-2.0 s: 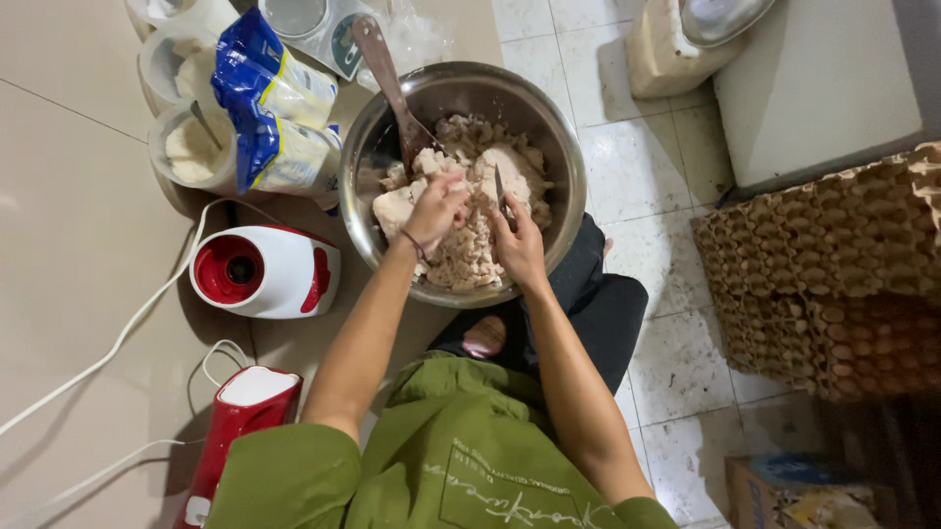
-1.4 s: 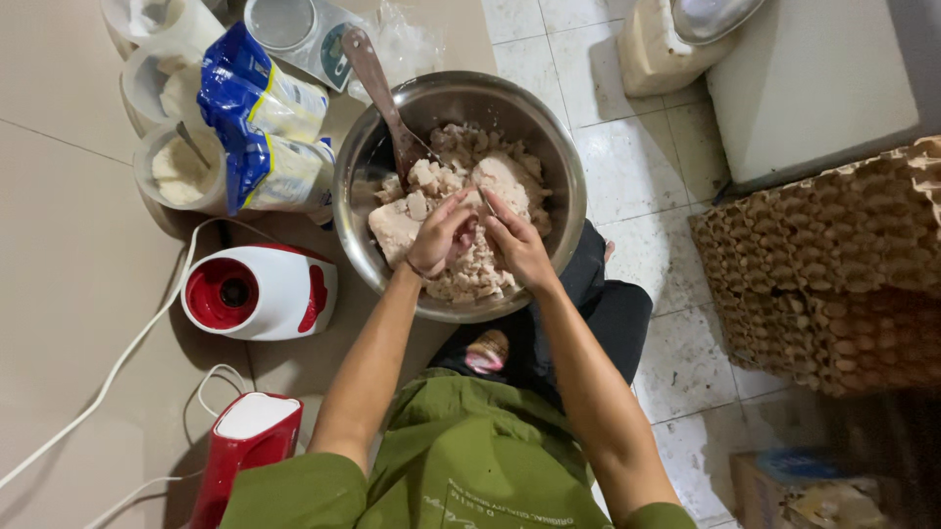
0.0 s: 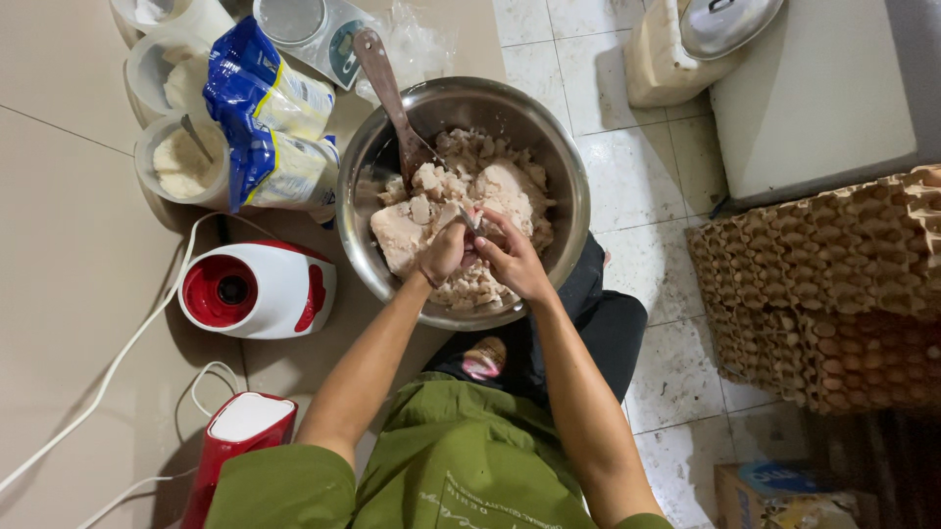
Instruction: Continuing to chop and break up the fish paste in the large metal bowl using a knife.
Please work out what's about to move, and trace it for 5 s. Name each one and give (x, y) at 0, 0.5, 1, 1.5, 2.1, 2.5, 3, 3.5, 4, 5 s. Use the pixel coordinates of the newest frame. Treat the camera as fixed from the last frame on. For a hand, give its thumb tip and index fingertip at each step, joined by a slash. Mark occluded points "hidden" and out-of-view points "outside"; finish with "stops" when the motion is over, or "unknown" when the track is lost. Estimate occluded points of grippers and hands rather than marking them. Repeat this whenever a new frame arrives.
pale pink fish paste chunk: (457, 216) (467, 214) (470, 215) (471, 216) (474, 219) (475, 218) (473, 214) (481, 215) (476, 214) (485, 216)
left hand: (473, 211)/(482, 236) (477, 222)/(481, 228) (478, 215)/(484, 209) (473, 218)/(483, 216) (475, 217)/(482, 217) (478, 221)/(485, 217) (474, 217)/(477, 223) (479, 215)/(483, 216) (482, 216)/(485, 218) (491, 234)/(495, 215)

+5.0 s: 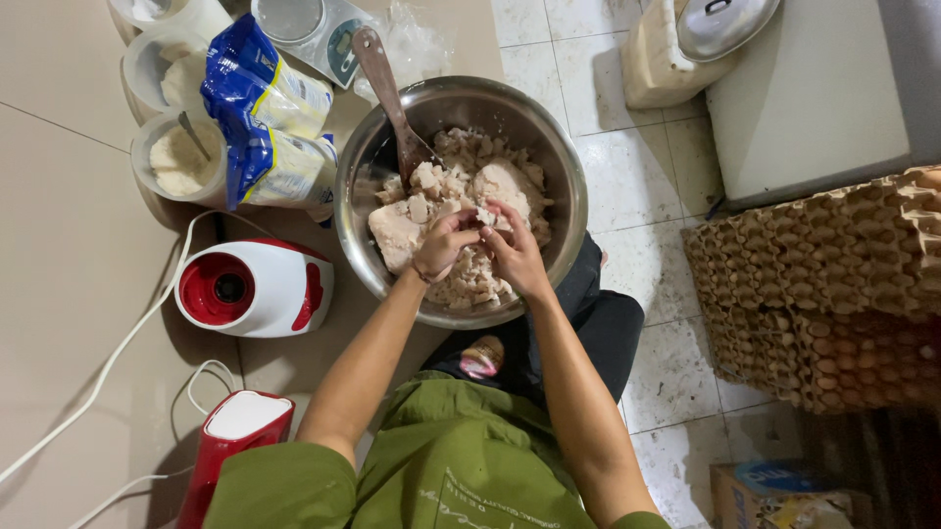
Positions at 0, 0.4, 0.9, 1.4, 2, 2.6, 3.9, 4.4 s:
small green-handled knife: (481, 226) (494, 235) (503, 228) (493, 226) (500, 233) (488, 240) (496, 222) (502, 219)
left hand: (488, 235)/(492, 215) (495, 229)/(463, 177) (448, 184)/(460, 170) (442, 178)/(449, 149) (493, 230)/(489, 227) (488, 216)/(481, 226) (463, 218)/(458, 201) (458, 231)/(446, 196)
right hand: (487, 229)/(489, 199) (480, 243)/(494, 193) (498, 233)/(520, 188) (484, 226)/(510, 183) (487, 245)/(513, 185) (482, 244)/(506, 184) (491, 239)/(497, 199) (495, 239)/(504, 198)

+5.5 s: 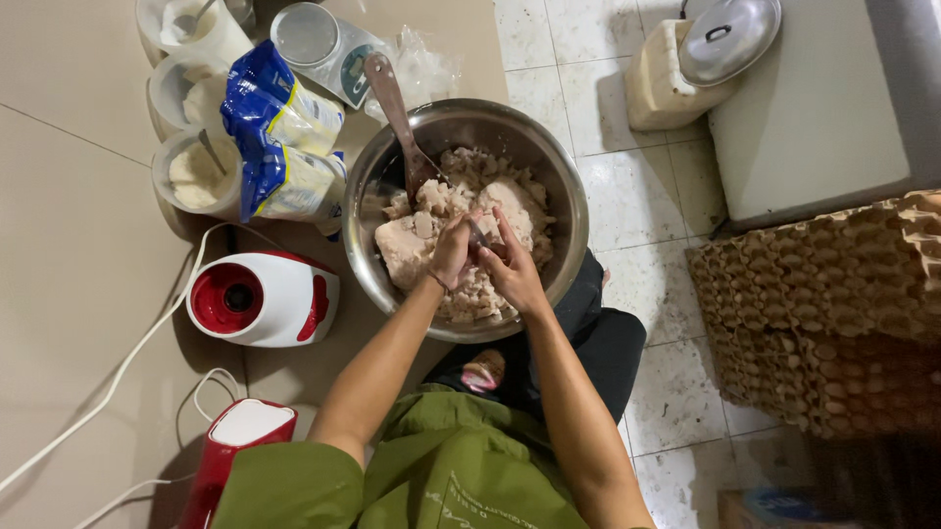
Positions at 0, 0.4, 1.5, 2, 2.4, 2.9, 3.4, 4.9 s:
small green-handled knife: (479, 240) (489, 236) (497, 228) (496, 227) (490, 237) (489, 247) (498, 236) (496, 245)
left hand: (481, 206)/(485, 222) (476, 211)/(482, 222) (476, 206)/(487, 219) (474, 203)/(481, 221) (474, 203)/(484, 218) (474, 200)/(469, 206) (475, 210)/(486, 224) (496, 234)/(485, 233)
right hand: (483, 248)/(495, 208) (492, 241)/(492, 212) (499, 238)/(499, 215) (498, 237)/(497, 215) (492, 239)/(492, 211) (491, 243)/(496, 211) (498, 237)/(494, 218) (490, 254)/(513, 207)

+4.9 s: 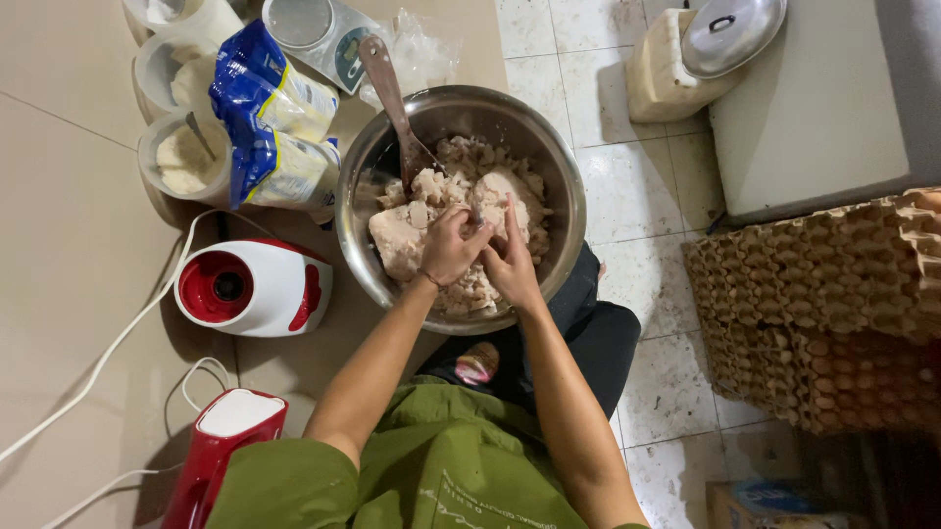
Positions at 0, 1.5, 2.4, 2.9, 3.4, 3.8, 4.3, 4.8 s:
small green-handled knife: (491, 240) (466, 232) (489, 259) (484, 232) (499, 246) (497, 246) (485, 257) (497, 251)
left hand: (491, 228)/(480, 227) (464, 219)/(472, 220) (472, 209)/(474, 199) (472, 219)/(476, 210) (485, 221)/(479, 197) (492, 225)/(488, 201) (473, 216)/(478, 225) (488, 230)/(486, 237)
right hand: (485, 248)/(509, 202) (470, 242)/(475, 203) (483, 238)/(492, 207) (486, 236)/(487, 223) (498, 232)/(511, 203) (496, 236)/(499, 203) (483, 242)/(487, 207) (498, 236)/(501, 225)

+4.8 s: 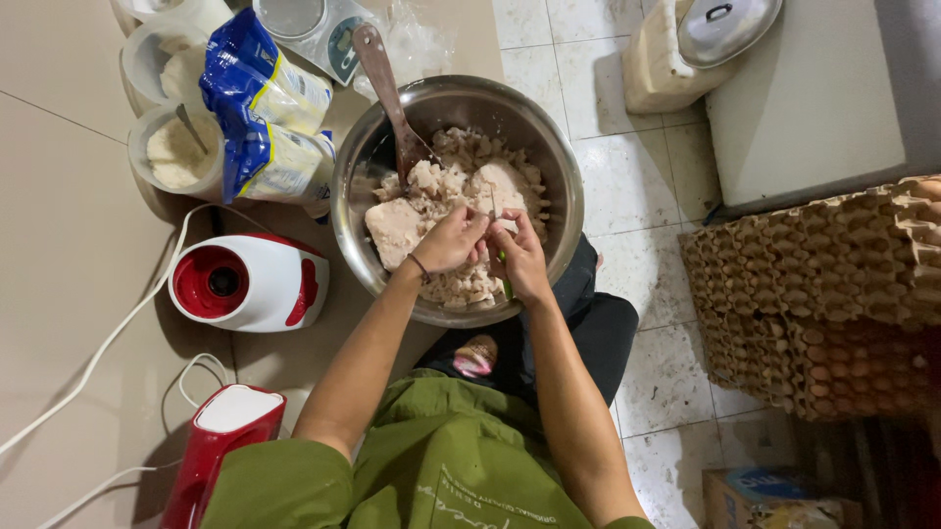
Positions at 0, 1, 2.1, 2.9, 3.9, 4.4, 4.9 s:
left hand: (488, 219)/(485, 227) (489, 212)/(487, 236) (493, 202)/(505, 221) (494, 201)/(502, 235) (487, 207)/(498, 241) (495, 200)/(503, 244) (497, 190)/(488, 190)

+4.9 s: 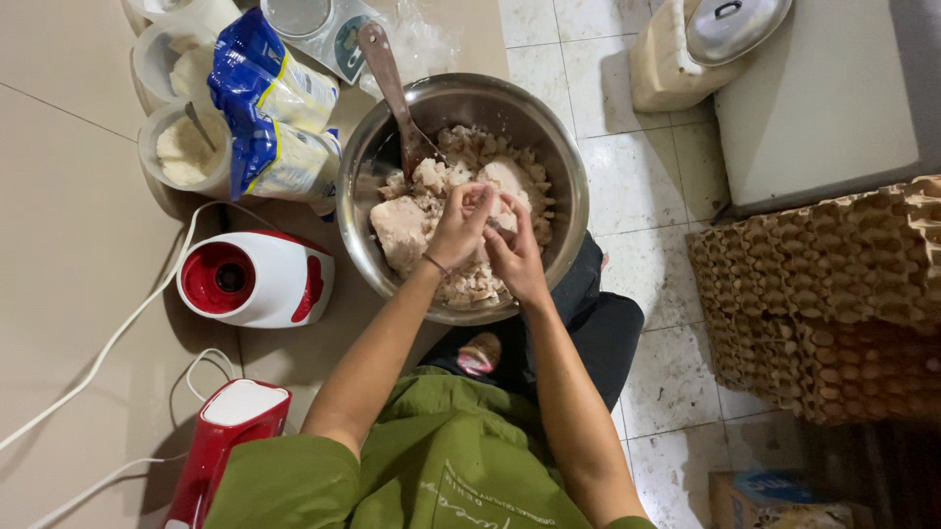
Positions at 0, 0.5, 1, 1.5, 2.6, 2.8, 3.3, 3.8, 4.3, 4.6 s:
small green-handled knife: (496, 242) (504, 232) (487, 223) (481, 217) (477, 234) (464, 235) (523, 211) (519, 223) (511, 227) (510, 225)
left hand: (500, 189)/(491, 190) (475, 199)/(470, 196) (489, 216)/(484, 214) (485, 207)/(480, 214) (465, 234)/(470, 226) (455, 210)/(459, 207) (475, 238)/(475, 227) (480, 241)/(466, 226) (454, 196)/(454, 204) (473, 210)/(465, 209)
right hand: (489, 231)/(503, 197) (500, 229)/(521, 191) (481, 247)/(511, 188) (479, 246)/(499, 188) (476, 256)/(482, 210) (460, 253)/(461, 215) (515, 222)/(531, 196) (514, 237)/(530, 206) (507, 230)/(511, 205) (506, 231)/(508, 205)

